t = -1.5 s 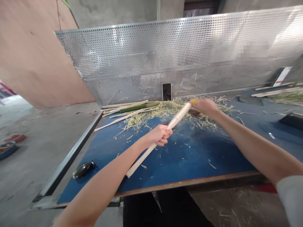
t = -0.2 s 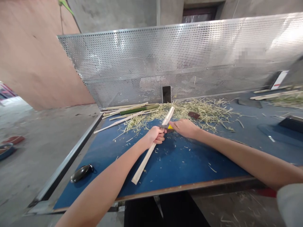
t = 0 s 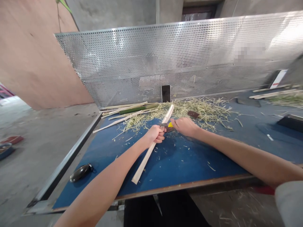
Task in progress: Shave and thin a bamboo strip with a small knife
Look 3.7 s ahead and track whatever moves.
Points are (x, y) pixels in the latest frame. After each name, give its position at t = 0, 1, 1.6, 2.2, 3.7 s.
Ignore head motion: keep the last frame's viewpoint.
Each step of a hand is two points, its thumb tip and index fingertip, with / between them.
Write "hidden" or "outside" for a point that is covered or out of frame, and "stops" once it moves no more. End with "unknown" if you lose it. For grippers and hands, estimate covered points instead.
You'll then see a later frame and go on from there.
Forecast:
pale bamboo strip: (154, 142) (155, 144) (157, 141) (158, 140) (158, 150)
small yellow-handled knife: (170, 125) (173, 122) (176, 116) stops
left hand: (164, 129)/(164, 131) (166, 131)/(164, 132) (168, 127)/(166, 129) (166, 125)/(167, 128) (169, 134)/(170, 137)
right hand: (172, 122)/(173, 124) (174, 118)/(178, 124) (178, 111)/(182, 119) (178, 110)/(182, 118) (168, 120)/(171, 122)

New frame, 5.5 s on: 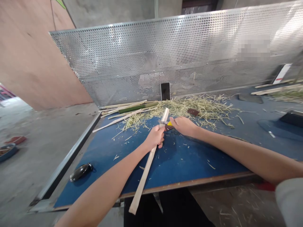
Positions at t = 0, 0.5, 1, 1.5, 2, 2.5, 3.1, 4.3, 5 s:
pale bamboo strip: (151, 155) (151, 156) (157, 153) (151, 155) (150, 156) (149, 155) (154, 154) (145, 160) (144, 161)
small yellow-handled knife: (169, 124) (171, 121) (172, 118) (172, 116) (170, 122) (177, 114) (190, 101) (171, 121) (173, 116)
left hand: (167, 126)/(165, 129) (165, 124)/(164, 130) (177, 130)/(172, 138) (162, 122)/(162, 128) (163, 119)/(159, 127) (166, 121)/(162, 129) (177, 132)/(171, 140) (163, 124)/(161, 133) (164, 123)/(162, 132)
right hand: (173, 123)/(171, 123) (173, 116)/(176, 122) unknown

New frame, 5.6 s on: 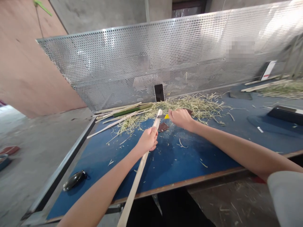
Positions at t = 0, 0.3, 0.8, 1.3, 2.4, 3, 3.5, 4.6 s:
pale bamboo strip: (142, 164) (141, 165) (145, 164) (140, 160) (138, 167) (144, 169) (144, 166) (152, 170)
small yellow-handled knife: (167, 117) (167, 117) (187, 102) (174, 111) (164, 126) (183, 109) (176, 110) (174, 114)
left hand: (158, 125)/(156, 134) (158, 124)/(156, 134) (166, 134)/(162, 147) (163, 130)/(160, 137) (158, 127)/(158, 132) (171, 137)/(169, 145) (153, 123)/(153, 128) (147, 126)/(144, 123)
right hand: (169, 112)/(173, 119) (169, 112)/(173, 119) (191, 100)/(192, 106) (176, 108)/(176, 113) (165, 122)/(170, 126) (184, 106)/(185, 111) (177, 107)/(180, 115) (169, 116)/(172, 115)

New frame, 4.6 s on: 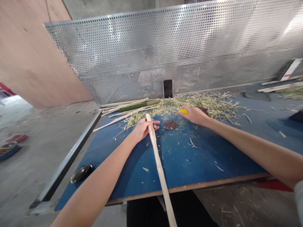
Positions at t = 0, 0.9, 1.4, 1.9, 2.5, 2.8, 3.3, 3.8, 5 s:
pale bamboo strip: (160, 168) (161, 161) (160, 163) (160, 163) (161, 164) stops
small yellow-handled knife: (183, 112) (167, 125) (166, 127) (168, 135) (166, 129) (168, 138) (165, 126) (165, 126) (166, 129)
left hand: (155, 122)/(152, 119) (160, 114)/(159, 112) (157, 115)/(159, 111) (158, 115)/(156, 110) (157, 114)/(156, 111) (157, 113)/(155, 111) (160, 110)/(157, 112) (160, 111)/(156, 114) (159, 112)/(156, 115)
right hand: (179, 113)/(181, 112) (167, 123)/(170, 128) (164, 126)/(170, 130) (163, 131)/(174, 137) (165, 126)/(169, 130) (164, 133)/(174, 138) (168, 126)/(166, 125) (163, 126)/(167, 126) (161, 128)/(177, 137)

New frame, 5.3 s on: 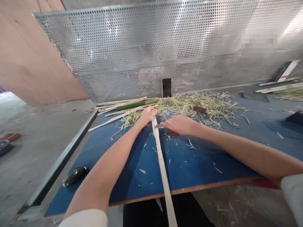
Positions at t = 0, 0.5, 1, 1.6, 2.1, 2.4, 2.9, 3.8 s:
pale bamboo strip: (162, 165) (163, 165) (164, 164) (164, 165) (168, 166) (169, 166) (169, 166) (173, 163)
small yellow-handled knife: (164, 126) (165, 129) (163, 126) (163, 129) (165, 131) (167, 139) (165, 130) (167, 124)
right hand: (161, 126)/(169, 131) (159, 126)/(176, 136) (160, 123)/(170, 130) (160, 128)/(169, 130) (160, 128)/(174, 134) (160, 136)/(171, 139) (162, 127)/(173, 133) (172, 123)/(166, 121)

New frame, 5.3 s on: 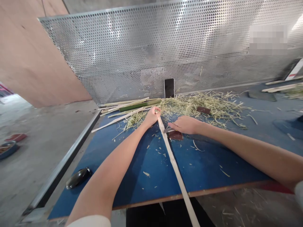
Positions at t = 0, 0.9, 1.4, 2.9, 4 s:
pale bamboo strip: (175, 165) (169, 166) (168, 166) (181, 149) (149, 129)
small yellow-handled knife: (173, 129) (171, 138) (169, 140) (175, 114) (180, 113)
left hand: (159, 114)/(160, 112) (160, 114)/(160, 113) (160, 114)/(161, 114) (176, 117)/(176, 123) (151, 129)/(151, 131)
right hand: (168, 125)/(179, 132) (165, 132)/(170, 138) (164, 135)/(165, 137) (173, 106)/(178, 121) (179, 117)/(178, 117)

